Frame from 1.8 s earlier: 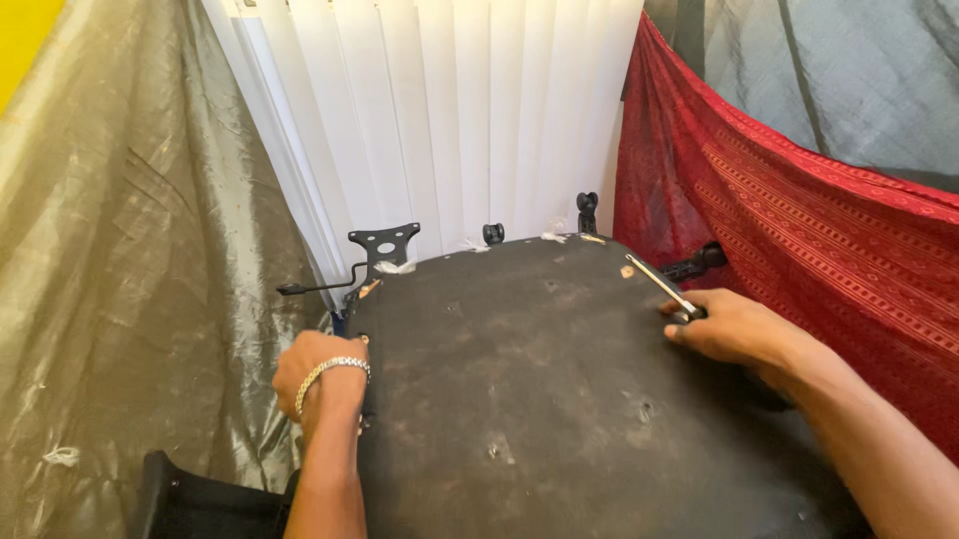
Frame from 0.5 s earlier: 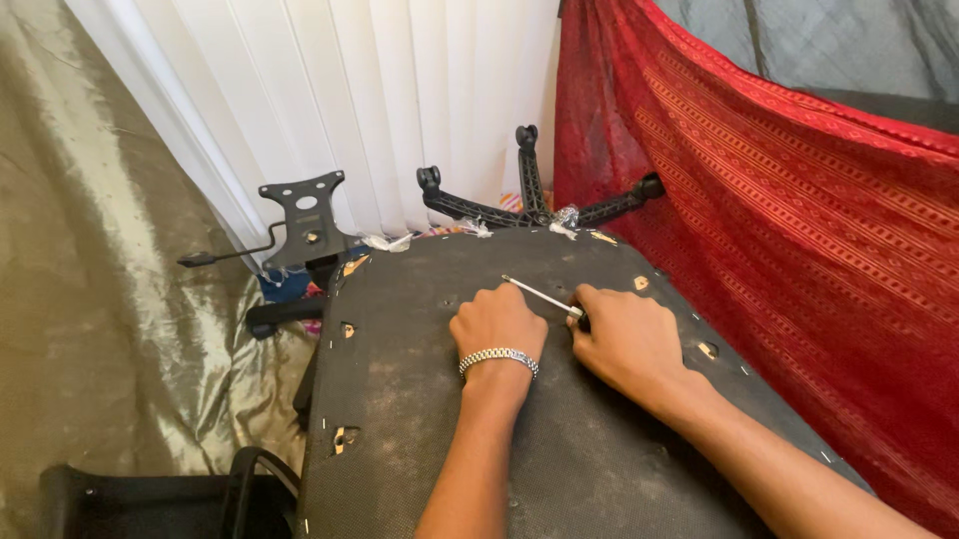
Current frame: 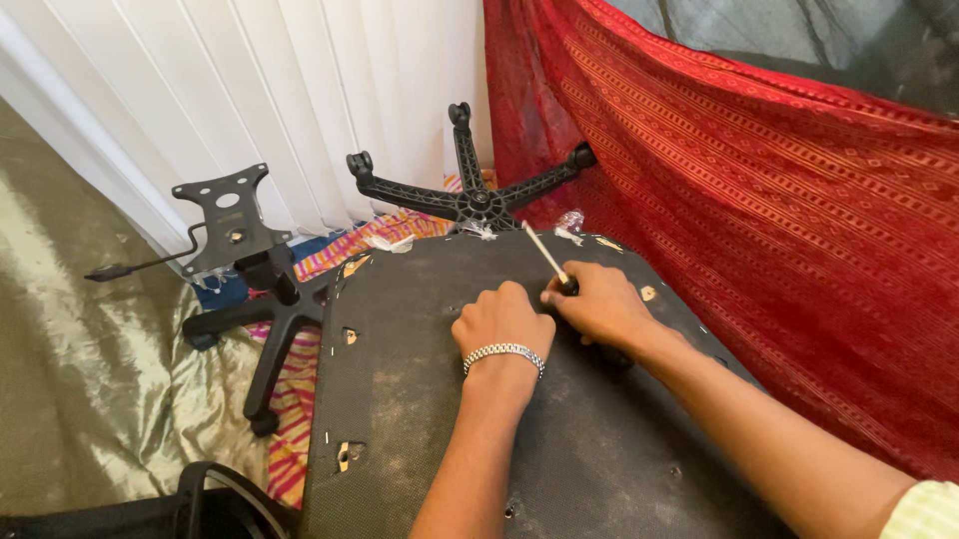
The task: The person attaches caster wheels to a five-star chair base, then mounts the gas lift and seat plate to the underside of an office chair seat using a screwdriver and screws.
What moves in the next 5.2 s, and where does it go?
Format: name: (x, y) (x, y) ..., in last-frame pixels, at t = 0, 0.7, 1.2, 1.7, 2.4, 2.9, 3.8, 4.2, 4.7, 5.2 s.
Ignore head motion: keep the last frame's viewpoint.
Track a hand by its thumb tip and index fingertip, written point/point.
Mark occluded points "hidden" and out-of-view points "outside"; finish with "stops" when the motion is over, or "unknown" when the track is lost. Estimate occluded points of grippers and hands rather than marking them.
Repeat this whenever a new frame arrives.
black-handled screwdriver: (566, 281) (609, 324) (610, 249) (597, 271) (601, 281) (594, 288) (590, 273) (579, 277) (572, 281) (584, 282)
five-star chair base with gas lift and paddle-lever seat plate: (479, 205) (479, 205) (479, 205) (479, 205) (488, 202) (484, 207) (479, 197) (467, 198) (459, 198) (469, 194)
left hand: (537, 311)/(515, 310) (541, 345)/(530, 340) (529, 309)/(532, 303) (388, 254)/(383, 271) (402, 264)/(406, 274) (409, 284)/(398, 301) (377, 235)/(384, 273) (351, 246)/(378, 279) (341, 260)/(366, 286) (345, 235)/(365, 269)
right hand: (544, 294)/(554, 293) (582, 300)/(579, 307) (607, 236)/(599, 247) (590, 255)/(575, 268) (600, 241)/(590, 251) (588, 240)/(563, 256) (574, 234)/(558, 242) (550, 236)/(527, 251) (543, 245)/(514, 253) (555, 236)/(527, 241)

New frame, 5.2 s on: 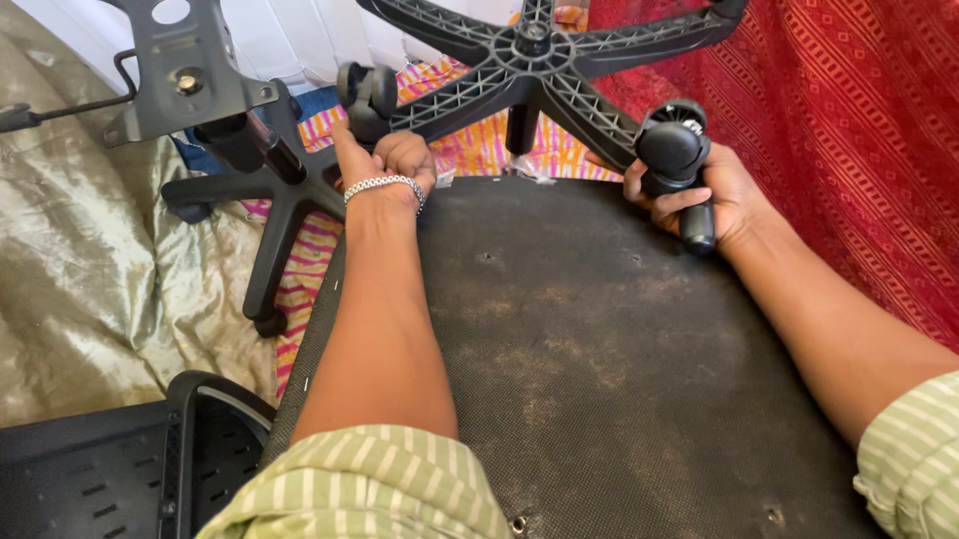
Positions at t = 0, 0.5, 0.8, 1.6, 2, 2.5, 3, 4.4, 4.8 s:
black-handled screwdriver: (697, 222) (763, 209) (844, 239) (849, 505) outside outside outside (757, 274) (748, 257)
five-star chair base with gas lift and paddle-lever seat plate: (532, 45) (544, 19) outside hidden hidden hidden hidden (375, 163) (292, 160)
left hand: (341, 109)/(370, 165) (264, 14)/(317, 103) outside/(164, 121) outside/(75, 538) outside outside outside (385, 252)/(349, 298) (378, 235)/(352, 286)
right hand: (668, 142)/(615, 143) (771, 82)/(667, 50) (926, 16)/outside (847, 323)/(752, 362) outside/(819, 481) outside/(821, 525) outside/(845, 477) (588, 341)/(644, 225) (556, 315)/(625, 232)

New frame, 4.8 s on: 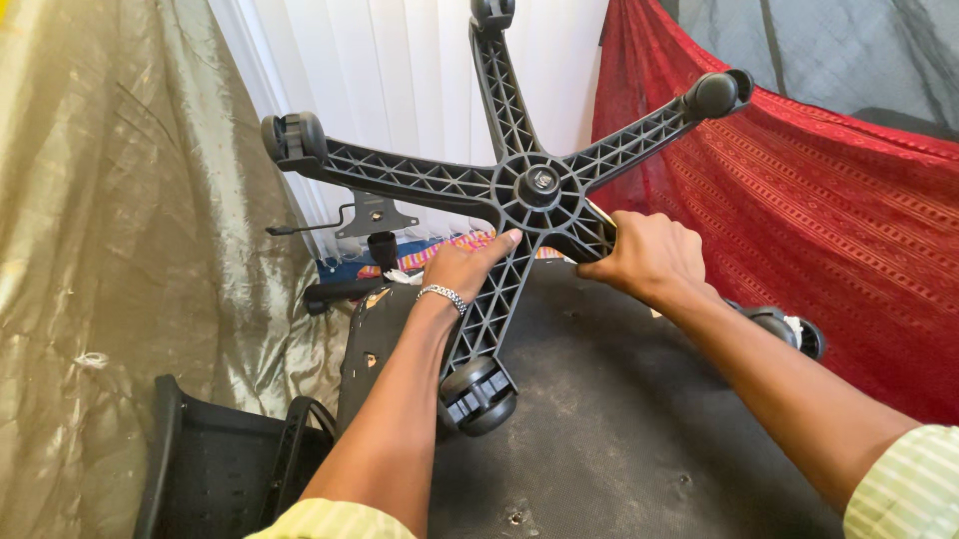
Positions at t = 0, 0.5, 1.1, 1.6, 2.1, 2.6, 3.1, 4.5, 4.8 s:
black-handled screwdriver: (652, 255) (645, 179) (672, 101) (613, 88) outside outside outside outside outside
five-star chair base with gas lift and paddle-lever seat plate: (536, 190) (545, 100) (551, 14) (470, 45) outside outside outside (480, 98) (469, 99)
left hand: (512, 239)/(480, 275) (510, 157)/(458, 210) (516, 73)/(459, 145) (458, 108)/(426, 186) (444, 21)/(414, 133) outside/(414, 90) outside (482, 256)/(455, 255) (490, 261)/(465, 262)
right hand: (580, 273)/(609, 249) (566, 206)/(618, 184) (586, 142)/(638, 107) (536, 136)/(573, 88) (548, 59)/outside (593, 39)/outside outside (543, 30)/outside (545, 21)/outside

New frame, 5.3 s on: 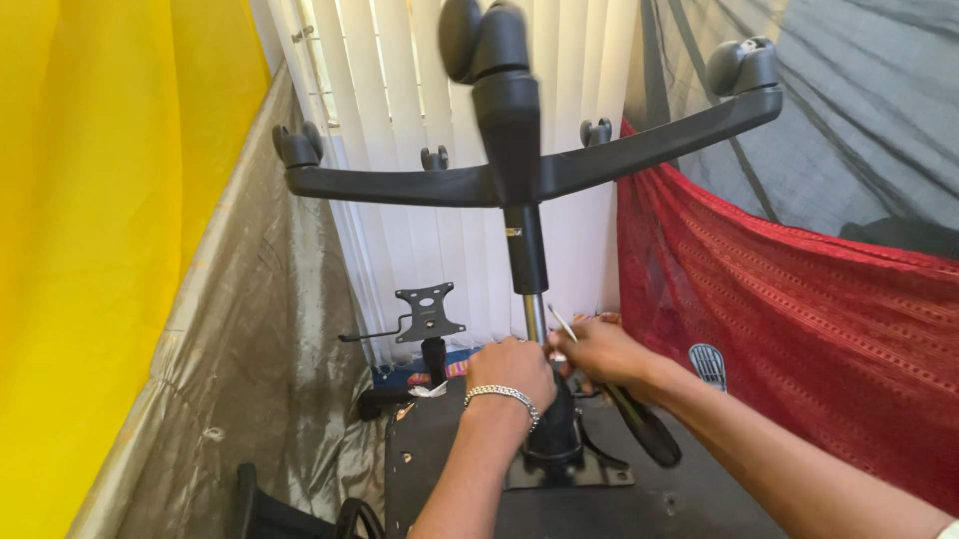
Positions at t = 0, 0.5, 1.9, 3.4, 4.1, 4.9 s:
black-handled screwdriver: (617, 392) (630, 463) (610, 433) (692, 343) (714, 376) (704, 439)
five-star chair base with gas lift and paddle-lever seat plate: (523, 237) (543, 238) (527, 218) (534, 251) (534, 251) (585, 233)
black office chair seat: (584, 472) (584, 472) (584, 472) (537, 450) (547, 441) (564, 504)
left hand: (538, 369)/(527, 367) (497, 355)/(487, 376) (500, 365)/(495, 374) (361, 358)/(347, 385) (389, 342)/(362, 370) (532, 383)/(518, 389)
right hand: (553, 338)/(543, 348) (574, 364)/(576, 414) (567, 347)/(533, 351) (665, 352)/(696, 357) (658, 385)/(714, 406) (625, 408)/(633, 391)

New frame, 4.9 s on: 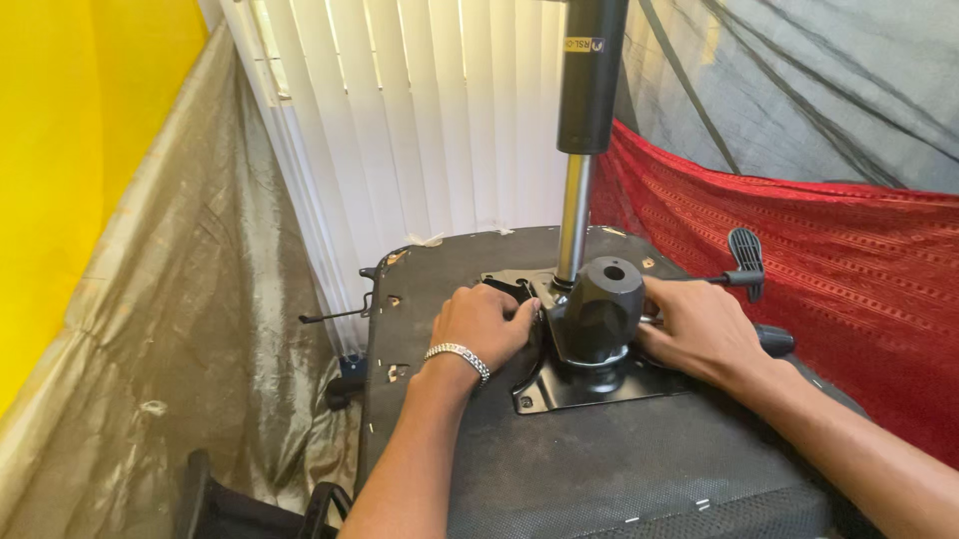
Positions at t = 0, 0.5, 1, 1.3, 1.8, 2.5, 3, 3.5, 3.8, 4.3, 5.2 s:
black-handled screwdriver: (719, 332) (739, 353) (716, 362) (716, 361) (705, 365) (708, 358) (709, 363) (724, 366) (723, 358) (712, 354) (722, 378)
five-star chair base with gas lift and paddle-lever seat plate: (584, 112) (580, 98) (570, 114) (559, 106) (555, 99) (492, 111) (516, 113) (505, 107) (499, 103) (482, 111) (521, 108)
left hand: (535, 301)/(518, 315) (543, 381)/(518, 380) (525, 381)/(511, 383) (517, 382)/(502, 389) (504, 387)/(488, 397) (508, 412)/(492, 425) (512, 417)/(496, 429) (510, 415)/(496, 420) (514, 415)/(499, 422) (513, 425)/(497, 432) (506, 425)/(485, 437)
right hand: (634, 316)/(638, 302) (633, 353)/(622, 317) (624, 359)/(613, 330) (615, 355)/(606, 320) (596, 358)/(597, 334) (604, 366)/(593, 336) (611, 371)/(600, 340) (608, 370)/(615, 350) (613, 366)/(622, 349) (607, 364)/(617, 349) (611, 374)/(611, 353)

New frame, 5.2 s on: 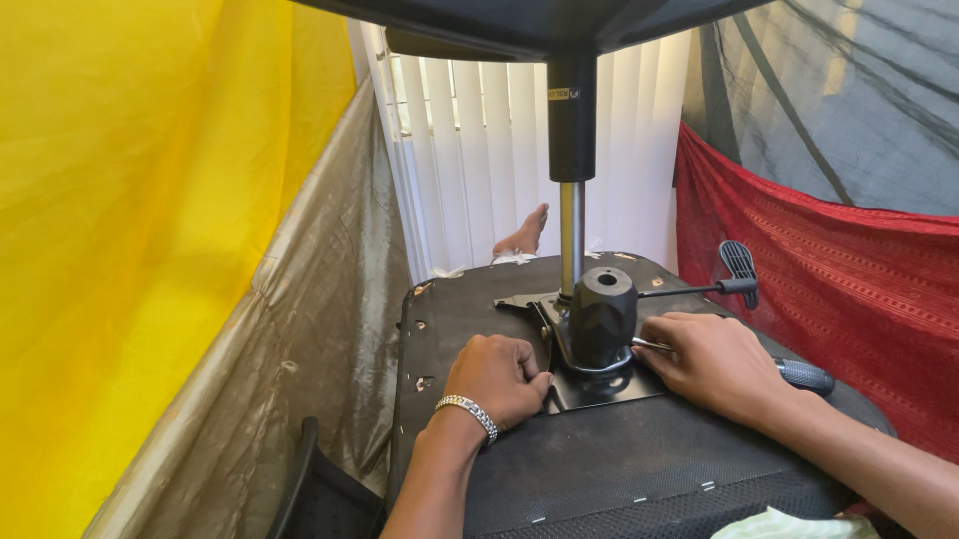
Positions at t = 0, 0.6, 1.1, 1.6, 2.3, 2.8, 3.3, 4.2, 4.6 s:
black-handled screwdriver: (742, 365) (742, 370) (746, 361) (742, 366) (740, 365) (740, 366) (724, 346) (742, 378) (722, 365)
five-star chair base with gas lift and paddle-lever seat plate: (571, 138) (579, 131) (554, 136) (555, 144) (549, 148) (552, 145) (534, 147) (576, 143) (566, 135)
left hand: (545, 379)/(528, 387) (544, 375)/(523, 381) (546, 382)/(522, 395) (533, 394)/(523, 394) (542, 403)/(531, 404) (535, 399)/(523, 401) (507, 331)/(521, 356) (538, 385)/(545, 378) (518, 341)/(526, 345)
right hand: (640, 353)/(645, 339) (647, 353)/(660, 347) (644, 357)/(654, 338) (667, 369)/(669, 352) (652, 364)/(659, 352) (650, 365)/(663, 354) (670, 356)/(653, 328) (675, 366)/(664, 357) (667, 375)/(650, 347)

